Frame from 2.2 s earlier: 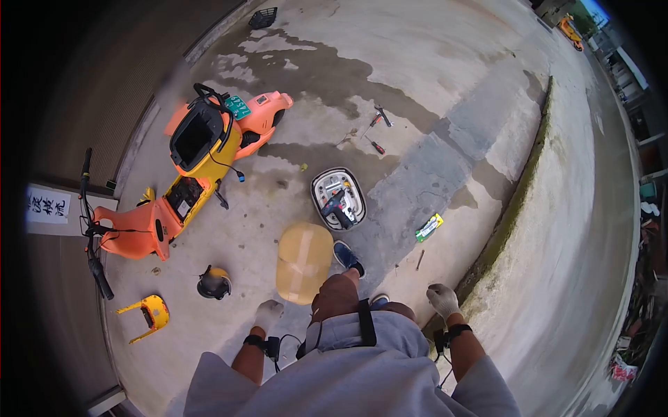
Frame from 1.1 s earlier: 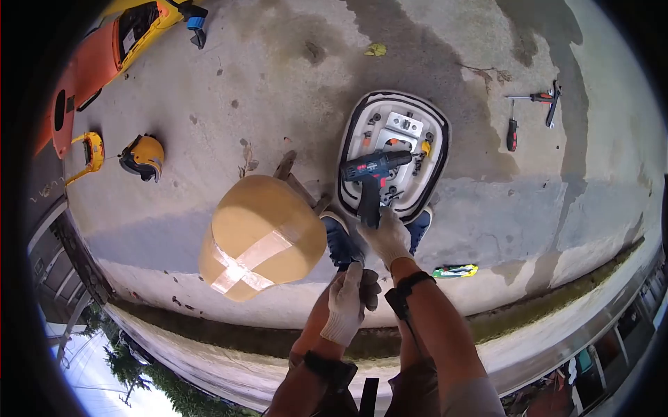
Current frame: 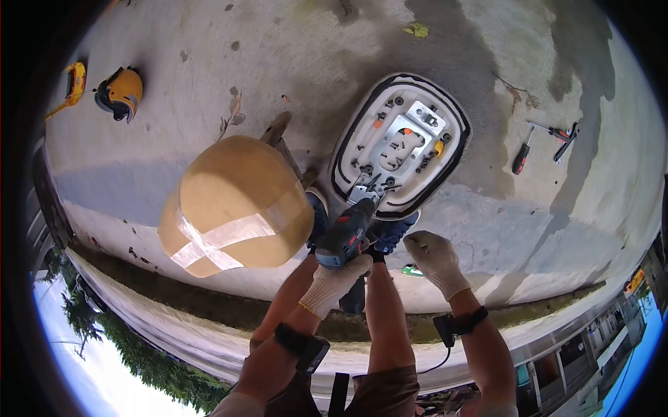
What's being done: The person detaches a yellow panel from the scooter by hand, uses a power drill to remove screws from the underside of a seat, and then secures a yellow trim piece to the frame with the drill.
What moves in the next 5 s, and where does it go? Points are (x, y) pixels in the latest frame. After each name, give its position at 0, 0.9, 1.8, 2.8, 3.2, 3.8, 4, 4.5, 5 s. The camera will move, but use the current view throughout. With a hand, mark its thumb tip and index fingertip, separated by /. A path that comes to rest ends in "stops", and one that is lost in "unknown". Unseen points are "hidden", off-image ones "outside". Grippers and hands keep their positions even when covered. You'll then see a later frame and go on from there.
blue cordless power drill: (345, 238) (337, 233) (344, 229) (353, 232) (356, 232) (358, 228) (359, 227) (354, 224) (347, 223)
small yellow plastic piece: (439, 148) (439, 148) (439, 148) (439, 148) (439, 148) (407, 170) (386, 180) stops
left hand: (368, 261)/(363, 244) (358, 263)/(344, 247) (357, 260)/(341, 248) (355, 261)/(341, 248) (357, 261)/(341, 250) (357, 259)/(341, 246) (359, 259)/(342, 247) (357, 260)/(342, 245) (355, 259)/(338, 242)
right hand: (406, 243)/(408, 242) (392, 178)/(396, 175) (391, 191)/(395, 190) (414, 178)/(427, 168) (419, 180)/(425, 174) (411, 175)/(415, 172) (424, 168)/(428, 165) (438, 146)/(440, 147) (438, 140)/(441, 146)

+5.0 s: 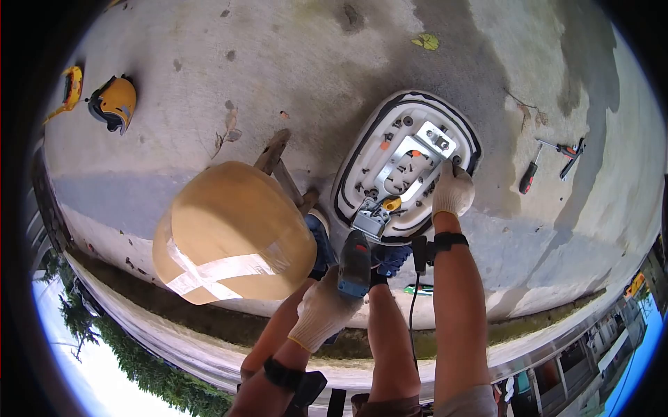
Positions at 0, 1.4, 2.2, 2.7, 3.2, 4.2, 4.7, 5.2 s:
blue cordless power drill: (355, 266) (354, 269) (353, 270) (354, 270) (357, 271) (350, 267) (341, 268) (359, 265)
left hand: (360, 293)/(342, 273) (358, 296)/(343, 275) (357, 299)/(340, 274) (357, 297)/(339, 275) (361, 297)/(343, 275) (354, 293)/(338, 273) (371, 300)/(378, 270) (378, 307)/(393, 275)
right hand: (447, 162)/(449, 167) (445, 176)/(443, 181) (438, 182)/(447, 173) (445, 172)/(451, 171) (424, 173)/(429, 169) (407, 162)/(414, 162) (416, 273)/(413, 272) (386, 311)/(394, 297)

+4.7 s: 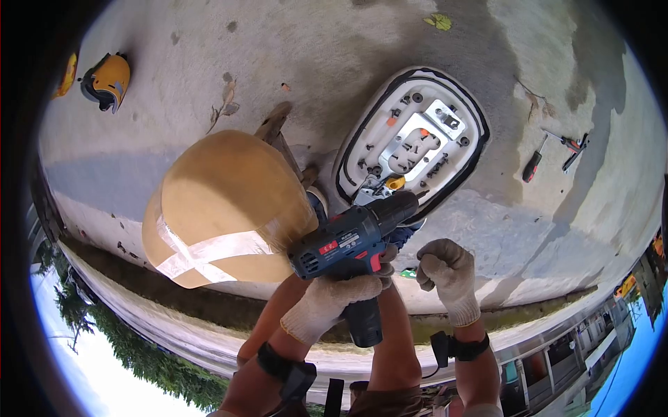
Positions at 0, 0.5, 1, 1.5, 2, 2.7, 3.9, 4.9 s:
blue cordless power drill: (347, 248) (366, 245) (362, 252) (349, 256) (339, 278) hidden hidden hidden
left hand: (379, 283)/(385, 251) (388, 291)/(401, 257) (388, 289)/(392, 263) (379, 299)/(384, 269) (354, 348)/(379, 299) unknown
right hand: (423, 256)/(420, 254) (392, 295)/(401, 281) (431, 183)/(432, 178) (403, 151)/(411, 147) (410, 179)/(425, 174) unknown

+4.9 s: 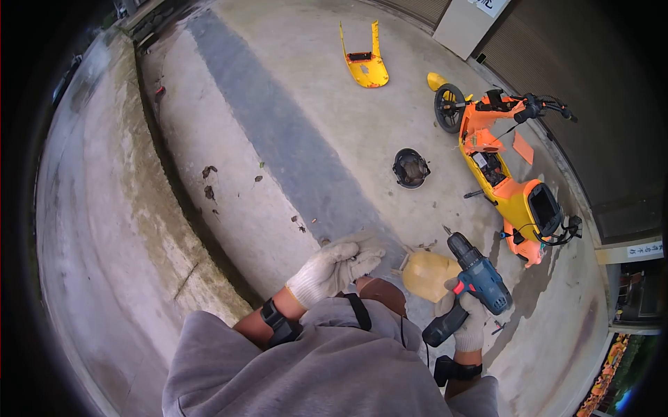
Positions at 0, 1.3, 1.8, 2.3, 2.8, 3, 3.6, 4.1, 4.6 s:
blue cordless power drill: (480, 281) (448, 131) (420, 103) (424, 93) (426, 85) (425, 87) (425, 92) (417, 83) (409, 83)
left hand: (355, 249)/(373, 235) (374, 83)/(386, 95) (358, 61)/(371, 68) (366, 54)/(376, 61) (374, 56)/(381, 67) (374, 58)/(381, 68) (375, 64)/(380, 72) (367, 64)/(372, 71) (375, 53)/(377, 65)
right hand: (466, 297)/(451, 284) (429, 142)/(426, 128) (396, 107)/(396, 109) (402, 99)/(404, 94) (406, 90)/(405, 89) (405, 90)/(404, 90) (404, 95)/(403, 96) (399, 86)/(400, 86) (387, 84)/(390, 83)

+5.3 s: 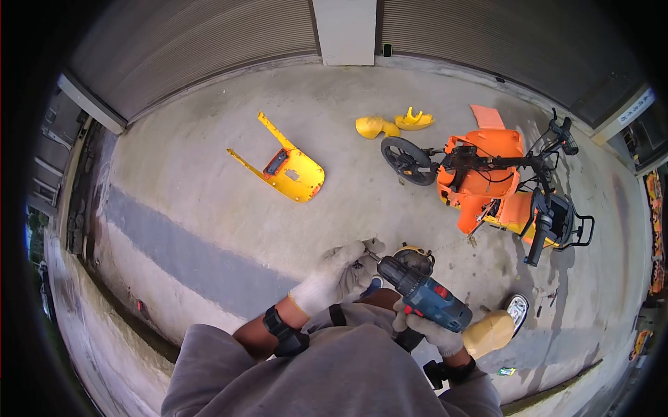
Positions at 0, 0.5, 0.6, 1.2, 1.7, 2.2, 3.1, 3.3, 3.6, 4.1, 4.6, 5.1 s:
blue cordless power drill: (429, 299) (385, 257) (369, 244) (382, 209) (383, 205) (401, 217) (416, 211) (417, 211) (418, 211) (418, 210) (419, 209) (420, 204)
small black screw: (369, 252) (356, 188) (353, 180) hidden hidden hidden (442, 205) (442, 204) (443, 203) stops
left hand: (352, 239)/(379, 250) (352, 177)/(364, 189) (350, 169)/(360, 185) (405, 180)/(408, 191) (424, 189)/(423, 198) (427, 208)/(428, 214) (442, 203)/(443, 207) (442, 202)/(443, 207) (441, 201)/(443, 207) (438, 195)/(441, 200) stops
right hand: (407, 320)/(402, 304) (357, 265)/(364, 251) (340, 248)/(349, 236) (359, 202)/(366, 200) (377, 208)/(393, 212) (397, 222)/(409, 223) (411, 219)/(423, 218) (413, 219)/(425, 218) (414, 220)/(426, 218) (414, 219)/(426, 217) (415, 217)/(427, 215) (414, 211)/(426, 212)

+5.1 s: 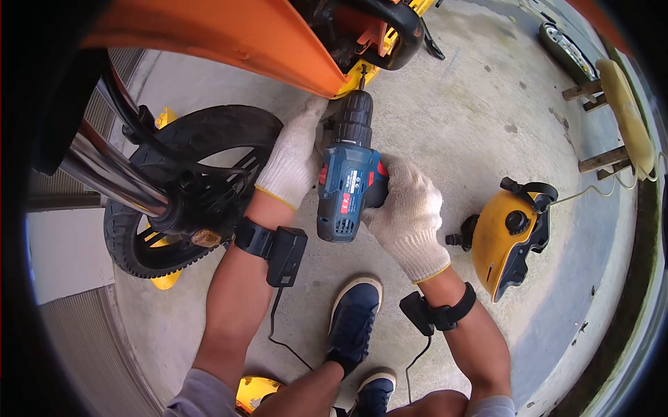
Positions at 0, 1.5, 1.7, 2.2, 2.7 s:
blue cordless power drill: (348, 181) (331, 173) (331, 172) (328, 170) (335, 168)
left hand: (322, 93)/(337, 94) (306, 96)/(344, 122) (313, 99)/(345, 120) (314, 101)/(346, 124) (315, 194)/(327, 185)
right hand: (368, 208)/(381, 162) (323, 195)/(351, 169) (322, 193)/(350, 167) (327, 199)/(351, 167) (341, 202)/(364, 162)

